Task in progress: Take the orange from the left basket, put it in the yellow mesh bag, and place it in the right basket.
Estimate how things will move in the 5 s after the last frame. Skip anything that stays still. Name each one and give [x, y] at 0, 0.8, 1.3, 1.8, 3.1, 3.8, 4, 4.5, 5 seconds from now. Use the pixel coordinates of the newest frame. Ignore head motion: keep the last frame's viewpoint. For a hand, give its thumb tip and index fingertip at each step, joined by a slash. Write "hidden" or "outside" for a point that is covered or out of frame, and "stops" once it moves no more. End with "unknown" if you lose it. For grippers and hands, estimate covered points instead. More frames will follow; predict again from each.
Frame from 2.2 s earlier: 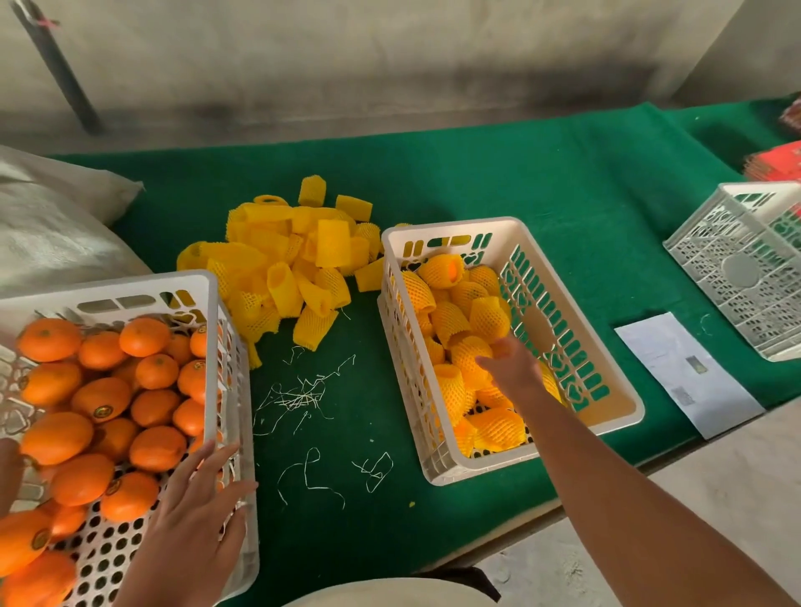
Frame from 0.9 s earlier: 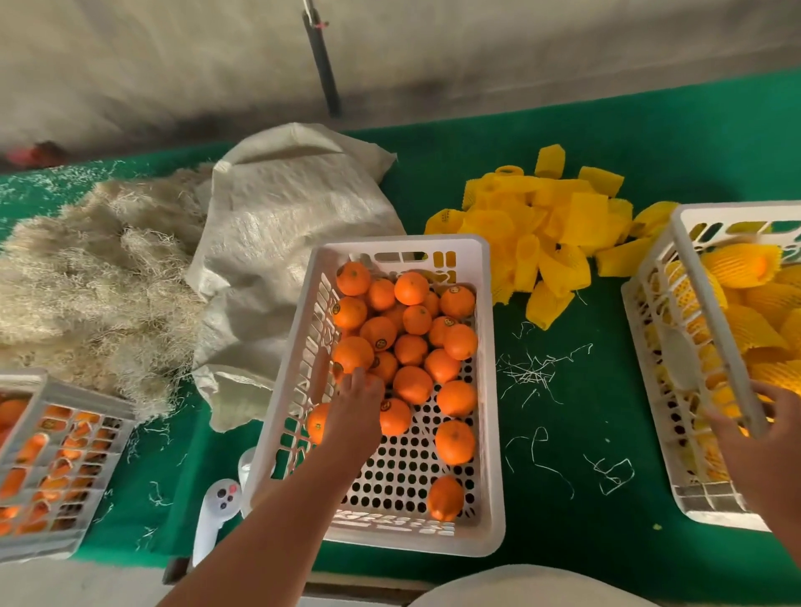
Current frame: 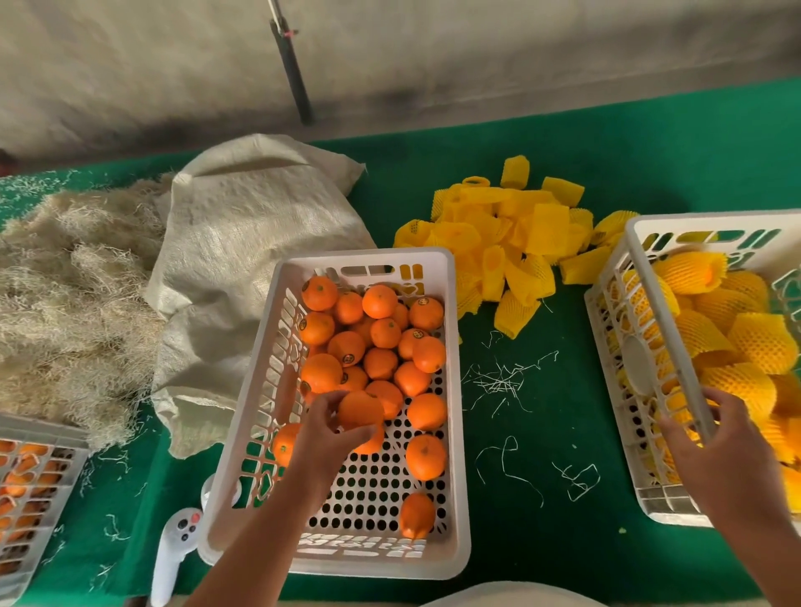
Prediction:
orange: [360, 412] [482, 396] [516, 394] [509, 373] [531, 531] [574, 461] [573, 463] [565, 461] [563, 448]
yellow foam mesh sleeve: [493, 273] [493, 273] [493, 273] [497, 267] [567, 448] [575, 415] [579, 416] [570, 425] [566, 441]
left hand: [380, 428]/[353, 391] [513, 421]/[489, 366] [545, 441]/[546, 394] [535, 416]/[539, 364] [505, 545]/[551, 485] [614, 487]/[560, 418] [594, 497]/[558, 420] [617, 493]/[562, 439] [575, 485]/[531, 419]
right hand: [657, 419]/[696, 394] [559, 377]/[579, 338] [512, 315]/[511, 295] [482, 274]/[491, 277] [598, 452]/[569, 436] [566, 485]/[572, 410] [573, 489]/[578, 411] [564, 491]/[562, 435] [556, 510]/[624, 370]

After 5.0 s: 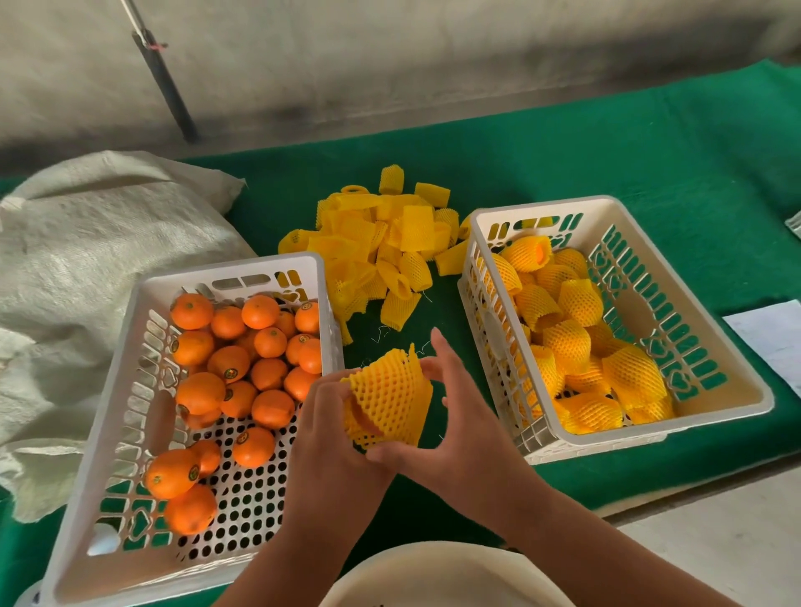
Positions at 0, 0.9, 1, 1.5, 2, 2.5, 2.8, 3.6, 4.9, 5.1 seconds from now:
orange: [382, 403] [425, 397] [423, 386] [556, 312] [526, 321] stops
yellow foam mesh sleeve: [390, 398] [428, 390] [425, 379] [554, 308] [524, 317] stops
orange: [273, 408] [273, 408] [273, 408] [273, 408] [273, 408] [273, 408] [273, 408] [277, 407] [392, 368] [392, 367]
left hand: [408, 436]/[361, 385] [421, 376]/[417, 370] [415, 366]/[414, 355] [397, 410]/[381, 381] [377, 448]/[367, 431] [312, 406]/[303, 381] [278, 434]/[261, 411] [273, 424]/[274, 397] [410, 393]/[405, 338] [409, 388]/[407, 338]
right hand: [369, 453]/[429, 330] [404, 445]/[442, 330] [439, 406]/[464, 325] [559, 296]/[569, 281] [511, 319]/[541, 305] [504, 361]/[511, 337] [507, 360]/[514, 342] [499, 360]/[515, 347] [434, 311]/[439, 288] [401, 293]/[402, 278]

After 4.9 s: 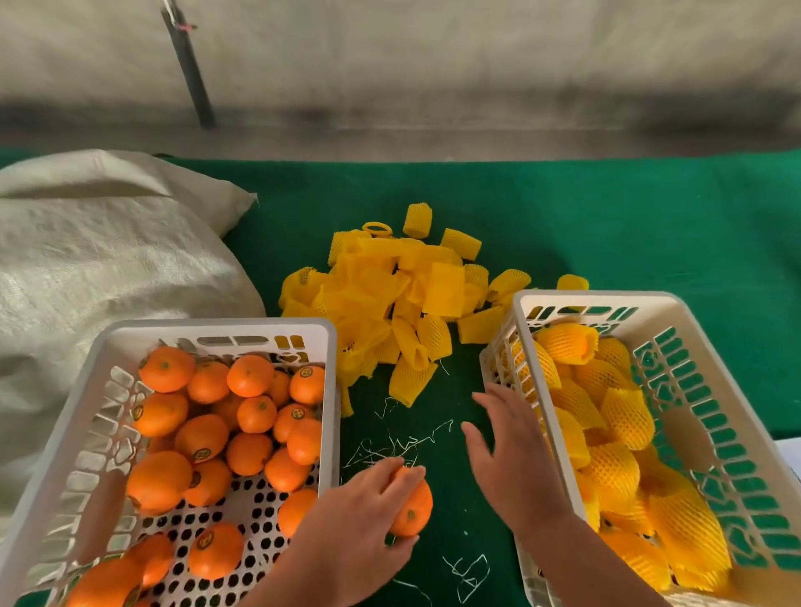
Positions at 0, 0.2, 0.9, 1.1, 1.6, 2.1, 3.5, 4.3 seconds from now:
orange: [408, 504] [407, 500] [406, 496] [404, 500] outside outside [422, 572] [419, 589]
yellow foam mesh sleeve: [409, 343] [409, 343] [421, 356] [424, 398] [456, 506] [442, 544] [434, 507] [435, 518]
left hand: [428, 549]/[429, 465] [428, 540]/[430, 461] [431, 550]/[426, 477] [427, 552]/[424, 470] outside/[468, 588] outside outside/[409, 534] outside/[377, 506]
right hand: [466, 425]/[475, 394] [423, 380]/[426, 358] [439, 376]/[431, 384] [445, 418]/[435, 426] [472, 530]/[477, 540] [463, 579]/[441, 567] [439, 601]/[447, 527] outside/[438, 560]

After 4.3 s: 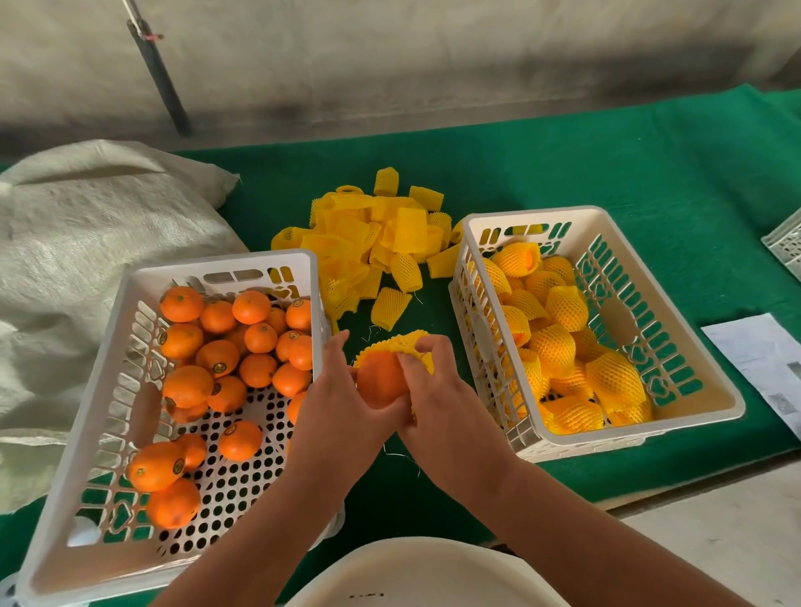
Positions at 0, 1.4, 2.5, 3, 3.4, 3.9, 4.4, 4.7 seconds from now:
orange: [382, 378] [371, 380] [374, 397] [384, 392] [397, 390] [391, 395] [389, 415] [386, 417]
yellow foam mesh sleeve: [396, 350] [384, 364] [387, 383] [396, 375] [408, 371] [405, 378] [401, 400] [397, 399]
left hand: [418, 396]/[348, 328] [381, 402]/[358, 364] [378, 421]/[379, 372] [385, 405]/[386, 388] [391, 376]/[392, 387] [366, 358]/[372, 397] [358, 385]/[373, 378] [349, 386]/[363, 372]
right hand: [382, 417]/[394, 360] [358, 420]/[426, 297] [360, 445]/[425, 303] [359, 440]/[427, 305] [371, 419]/[435, 304] [371, 437]/[424, 321] [374, 447]/[418, 337] [361, 463]/[412, 334]

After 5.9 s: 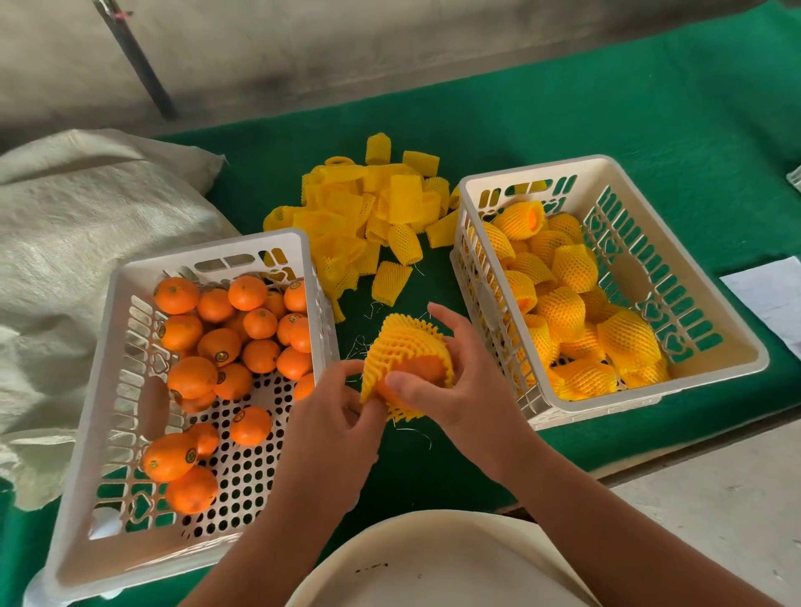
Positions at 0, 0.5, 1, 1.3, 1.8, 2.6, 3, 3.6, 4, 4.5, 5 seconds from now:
orange: [412, 374] [407, 373] [409, 388] [421, 389] [431, 385] [433, 380] [430, 388] [437, 388] [416, 388] [444, 394] [488, 375]
yellow foam mesh sleeve: [407, 354] [401, 361] [413, 374] [428, 378] [435, 375] [434, 370] [432, 378] [437, 385] [416, 387] [444, 394] [488, 375]
left hand: [388, 382]/[370, 359] [363, 376]/[379, 374] [385, 392]/[385, 349] [400, 413]/[398, 379] [402, 392]/[407, 384] [394, 402]/[393, 356] [414, 415]/[408, 382] [392, 408]/[395, 367] [408, 396]/[391, 358] [430, 425]/[403, 351] [451, 403]/[430, 343]
right hand: [389, 381]/[428, 304] [388, 393]/[433, 306] [376, 419]/[420, 302] [377, 426]/[420, 305] [380, 420]/[429, 304] [395, 398]/[449, 304] [382, 425]/[433, 304] [391, 423]/[446, 301] [383, 461]/[422, 306] [439, 384]/[442, 317] [479, 365]/[463, 305]

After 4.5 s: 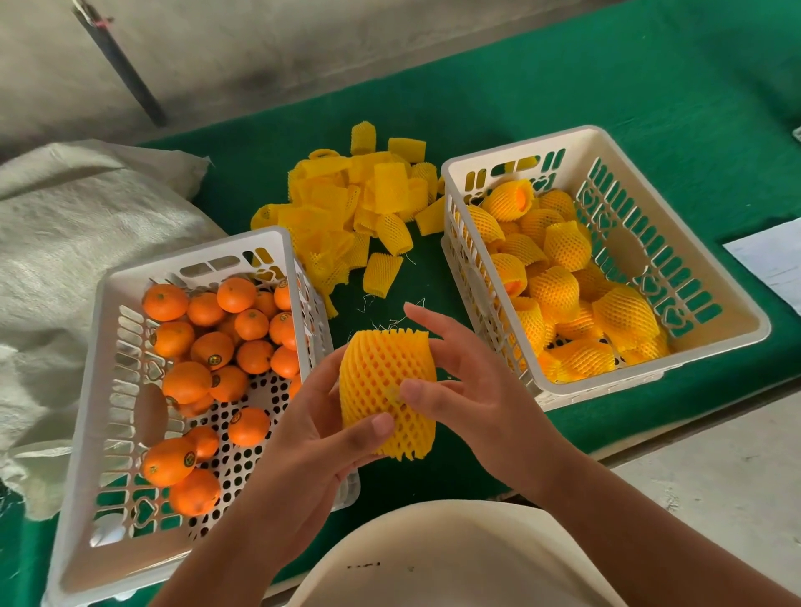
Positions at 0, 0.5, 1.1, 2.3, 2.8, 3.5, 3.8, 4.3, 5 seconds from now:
orange: [388, 392] [401, 381] [418, 369] [558, 292] [623, 256] [613, 269] stops
yellow foam mesh sleeve: [388, 392] [401, 381] [418, 369] [557, 292] [618, 252] [613, 269] stops
orange: [248, 427] [248, 427] [248, 427] [248, 427] [248, 427] [248, 427] [248, 427] [251, 422] [239, 360]
left hand: [393, 422]/[373, 346] [406, 399]/[396, 336] [425, 371]/[416, 331] [385, 408]/[354, 398] [357, 418]/[350, 419] [320, 412]/[319, 385] [259, 411]/[256, 397] [246, 442]/[244, 413] [269, 372]/[229, 337]
right hand: [405, 378]/[410, 308] [437, 357]/[425, 294] [468, 346]/[444, 285] [567, 274]/[586, 252] [613, 264]/[634, 224] [495, 322]/[499, 314] [488, 336]/[504, 322] [495, 339]/[511, 343] [489, 330]/[514, 300]

